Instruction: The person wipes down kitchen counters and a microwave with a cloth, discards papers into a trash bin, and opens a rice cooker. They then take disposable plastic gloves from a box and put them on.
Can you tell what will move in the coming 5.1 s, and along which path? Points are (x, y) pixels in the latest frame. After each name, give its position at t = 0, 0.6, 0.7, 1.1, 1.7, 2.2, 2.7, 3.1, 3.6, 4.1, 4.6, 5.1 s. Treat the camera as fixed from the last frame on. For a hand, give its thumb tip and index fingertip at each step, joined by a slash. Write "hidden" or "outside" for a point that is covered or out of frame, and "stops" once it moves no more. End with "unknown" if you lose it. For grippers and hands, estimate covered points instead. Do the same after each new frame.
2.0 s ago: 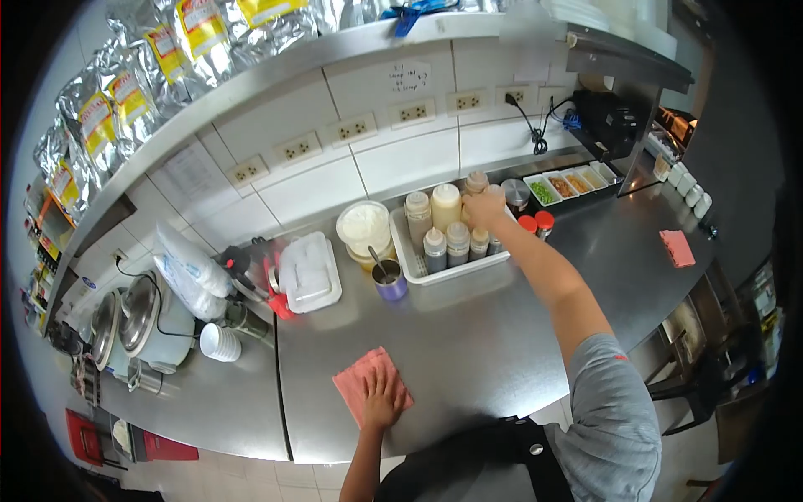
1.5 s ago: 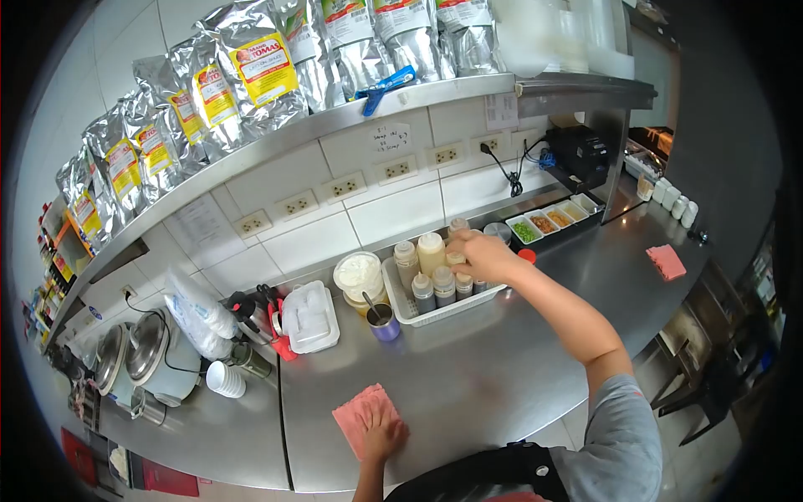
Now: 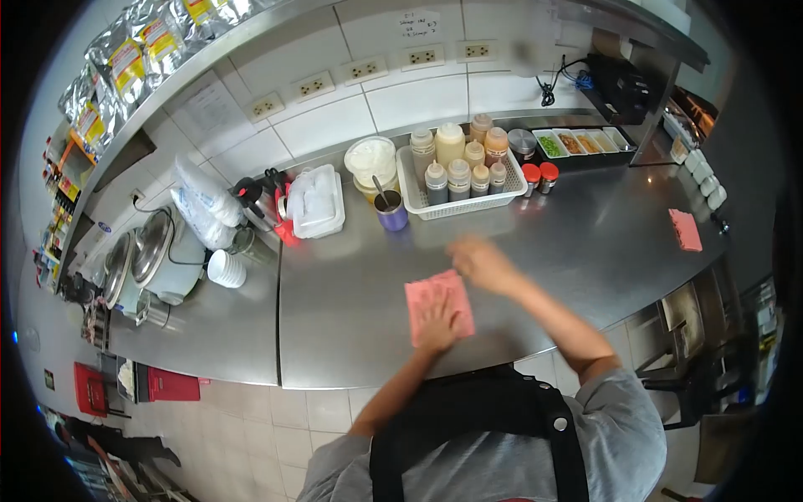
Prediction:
pink cloth: (439, 307) (492, 258) (493, 274) (496, 287) (499, 285) (487, 292) (484, 307) (369, 321) (333, 330) (292, 335) (285, 335) (285, 335)
pink cloth: (685, 230) (685, 230) (685, 230) (685, 230) (688, 228) (680, 232) (626, 259) (558, 270) (444, 333) (346, 324) (201, 344) (178, 322)
left hand: (450, 310)/(439, 286) (414, 322)/(405, 299) (423, 326)/(415, 304) (470, 303)/(467, 282) (521, 314)/(526, 295) (507, 306)/(503, 284) (508, 303)/(501, 282) (392, 311)/(381, 290) (355, 326)/(339, 304) (309, 335)/(294, 312) (249, 430)/(245, 421) (183, 375)/(180, 365)
right hand: (458, 263)/(451, 247) (477, 273)/(484, 248) (477, 292)/(483, 265) (520, 285)/(519, 263) (671, 233)/(680, 223) (658, 236)/(665, 231) (592, 273)/(595, 252) (532, 273)/(547, 250) (452, 355)/(446, 332) (362, 313)/(361, 295) (237, 336)/(231, 313) (196, 334)/(191, 315)

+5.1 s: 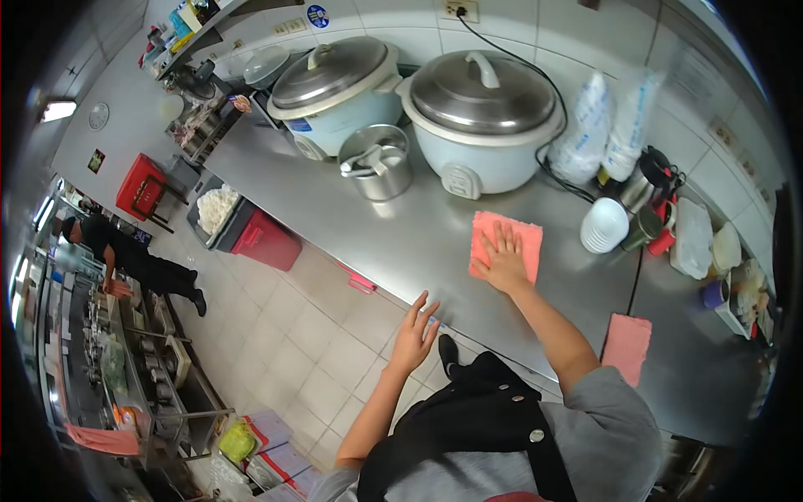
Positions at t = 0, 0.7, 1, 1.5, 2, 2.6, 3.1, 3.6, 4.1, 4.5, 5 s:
pink cloth: (506, 247) (356, 220) (275, 202) (254, 170) (229, 157) stops
black power cord with plug: hidden hidden hidden (315, 109) (315, 109) (315, 109) (315, 109) (315, 109) (313, 113) (266, 132) (282, 145)
left hand: (439, 320)/(438, 300) (382, 244)/(381, 221) (297, 218)/(295, 201) (275, 174)/(273, 161) (241, 156)/(239, 147) (231, 97)/(243, 98) (224, 101)/(235, 103) (214, 103)/(226, 104) (220, 138)/(224, 136) (255, 141)/(262, 142) (255, 147)/(260, 148)
right hand: (467, 256)/(474, 225) (396, 214)/(394, 194) (350, 226)/(350, 219) (268, 180)/(268, 177) (266, 147)/(270, 136) (286, 117)/(298, 98) (269, 124)/(285, 104) (261, 124)/(270, 105) (302, 128)/(308, 124) (254, 142)/(257, 138) (306, 135)/(314, 134)

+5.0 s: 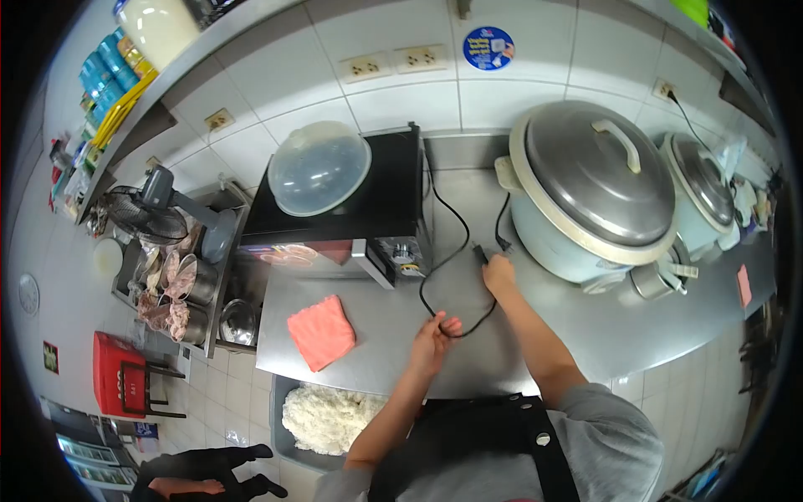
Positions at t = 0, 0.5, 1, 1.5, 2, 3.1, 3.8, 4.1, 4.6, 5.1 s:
pink cloth: (321, 333) (321, 333) (321, 333) (321, 333) (321, 333) (402, 331) (442, 333) (375, 345) (251, 257) (284, 300)
black power cord with plug: (462, 289) (475, 139) (448, 137) (442, 140) (429, 136) stops
left hand: (435, 315)/(441, 311) (378, 366)/(376, 356) (348, 395)/(342, 386) (353, 384)/(351, 374) (356, 348)/(354, 337) (373, 252)/(353, 251) (298, 352)/(302, 340) (249, 383)/(263, 365) (252, 383)/(268, 373) (248, 384)/(268, 377)
right hand: (482, 258)/(494, 251) (455, 80)/(464, 95) (433, 64)/(445, 76) (430, 65)/(436, 70) (412, 94)/(429, 87) (414, 353)/(405, 335) (434, 351)/(421, 334) (378, 352)/(364, 343) (239, 268)/(234, 262) (271, 293)/(269, 283)

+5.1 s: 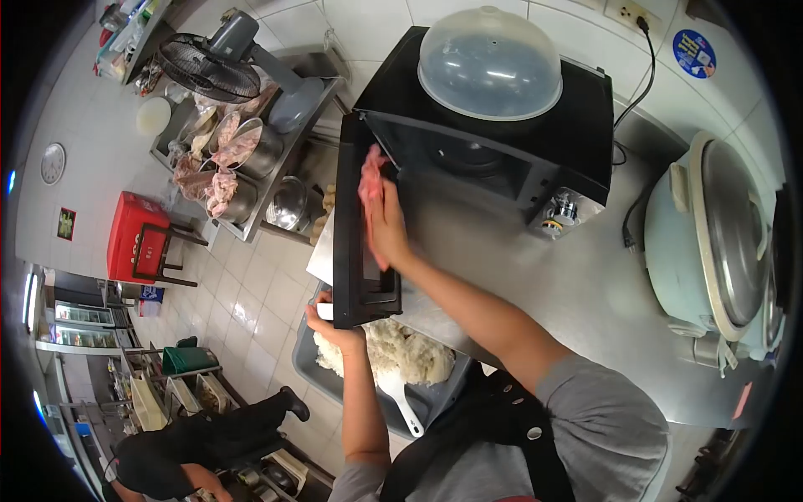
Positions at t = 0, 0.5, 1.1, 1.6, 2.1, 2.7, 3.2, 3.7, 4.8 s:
pink cloth: (373, 201) (445, 245) (450, 246) (478, 184) (576, 149) (471, 55) (552, 145) (573, 333) (526, 350)
clear plastic dome cover: (489, 64) (489, 64) (489, 64) (489, 64) (498, 66) (328, 44) (478, 58) (531, 77) (531, 77)
left hand: (303, 303)/(331, 299) (290, 302)/(316, 294) (378, 344)/(338, 332) (446, 241)/(442, 223) (502, 16)/outside outside (479, 7)/outside (537, 51)/outside (376, 294)/(384, 276)
right hand: (373, 193)/(373, 179) (431, 243)/(430, 233) (444, 249)/(431, 241) (463, 184)/(456, 166) (567, 167)/(565, 143) (449, 58)/(453, 59) (545, 171)/(521, 149) (551, 344)/(549, 319) (510, 364)/(507, 345)

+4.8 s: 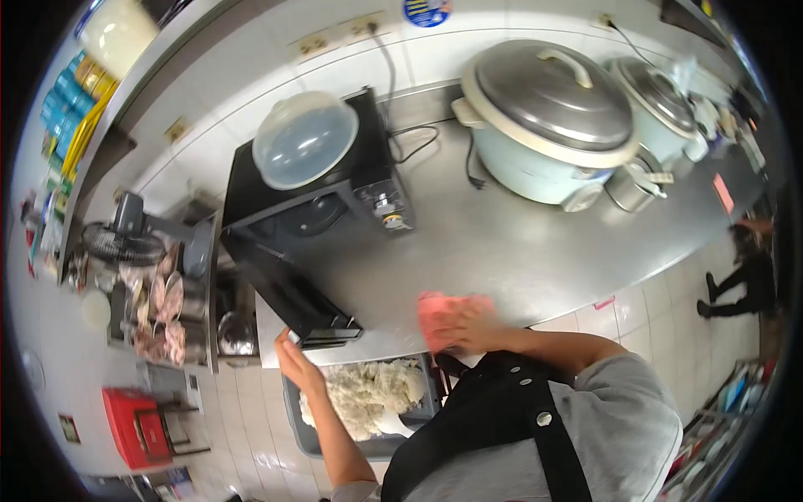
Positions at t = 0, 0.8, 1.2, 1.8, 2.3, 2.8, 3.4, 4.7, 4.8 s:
pink cloth: (452, 320) (544, 285) (638, 253) (620, 261) (650, 218) (638, 238) (635, 238) (639, 244) (639, 244)
large steel rice cooker lid: (553, 94) (553, 94) (553, 94) (553, 94) (553, 94) (553, 94) (553, 94) (560, 77) (565, 93)
left hand: (285, 336)/(289, 325) (335, 208)/(328, 207) (473, 262)/(464, 248) (609, 269)/(616, 266) (644, 293)/(648, 291) (636, 272)/(641, 267) (591, 176)/(539, 168) (567, 303)/(557, 295) (567, 299)/(559, 290)
right hand: (453, 340)/(437, 328) (562, 302)/(557, 285) (646, 260)/(647, 245) (631, 245)/(637, 227) (658, 203)/(666, 191) (662, 242)/(662, 222) (655, 255)/(647, 237) (566, 38)/(566, 39) (565, 53)/(565, 53)

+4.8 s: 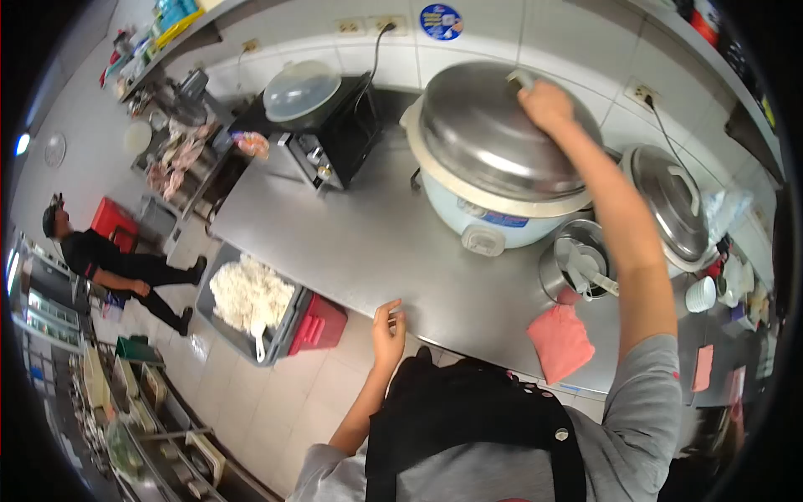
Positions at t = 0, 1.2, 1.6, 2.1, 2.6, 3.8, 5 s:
large steel rice cooker lid: (508, 129) (510, 131) (539, 93) (611, 108) (535, 135) (504, 126) (504, 126)
yellow box of disposable gloves: hidden hidden hidden hidden hidden outside (410, 200)
left hand: (402, 312)/(399, 300) (425, 279)/(429, 270) (421, 330)/(399, 297) (421, 343)/(395, 296) (421, 342)/(396, 288) outside (359, 218)/(374, 201)
right hand: (522, 88)/(536, 93) (502, 98)/(518, 72) (568, 56)/(566, 40) (644, 76)/(637, 59) (561, 97)/(558, 72) (517, 110)/(532, 75) (452, 221)/(462, 192)

